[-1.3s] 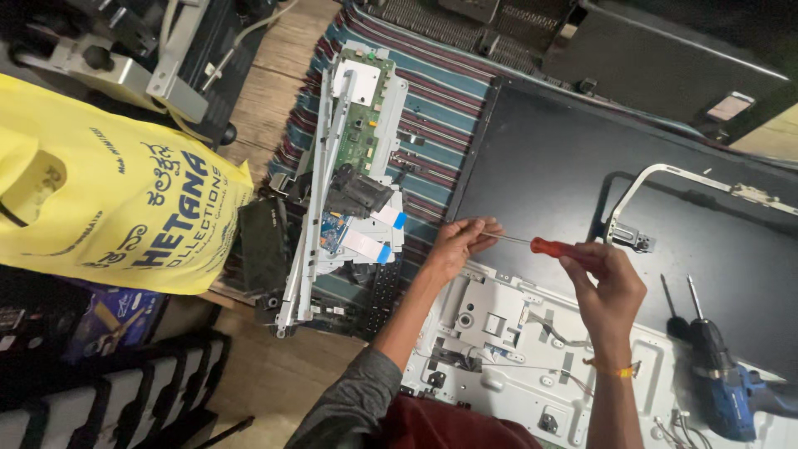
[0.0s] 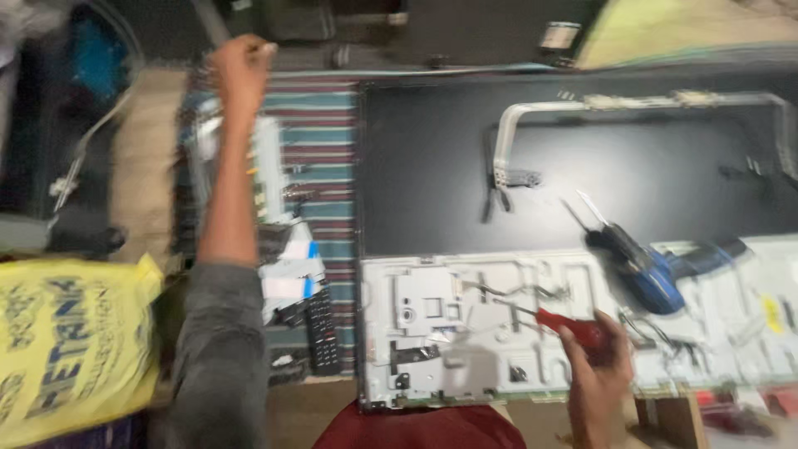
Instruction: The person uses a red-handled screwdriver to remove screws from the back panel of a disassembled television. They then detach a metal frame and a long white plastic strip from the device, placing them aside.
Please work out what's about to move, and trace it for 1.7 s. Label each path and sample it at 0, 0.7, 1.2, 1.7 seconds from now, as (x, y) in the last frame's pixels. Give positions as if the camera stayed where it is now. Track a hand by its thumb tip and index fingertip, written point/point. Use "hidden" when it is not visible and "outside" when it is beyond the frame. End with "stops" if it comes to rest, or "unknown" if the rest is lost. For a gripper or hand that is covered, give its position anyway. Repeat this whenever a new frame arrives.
red-handled screwdriver: (561, 324) outside (713, 437) outside
gray-fronted drawer with white handle: (729, 422) (729, 422) outside hidden
left hand: (273, 49)/(271, 52) outside outside outside
right hand: (566, 334)/(595, 316) outside (733, 429)/(719, 421) outside

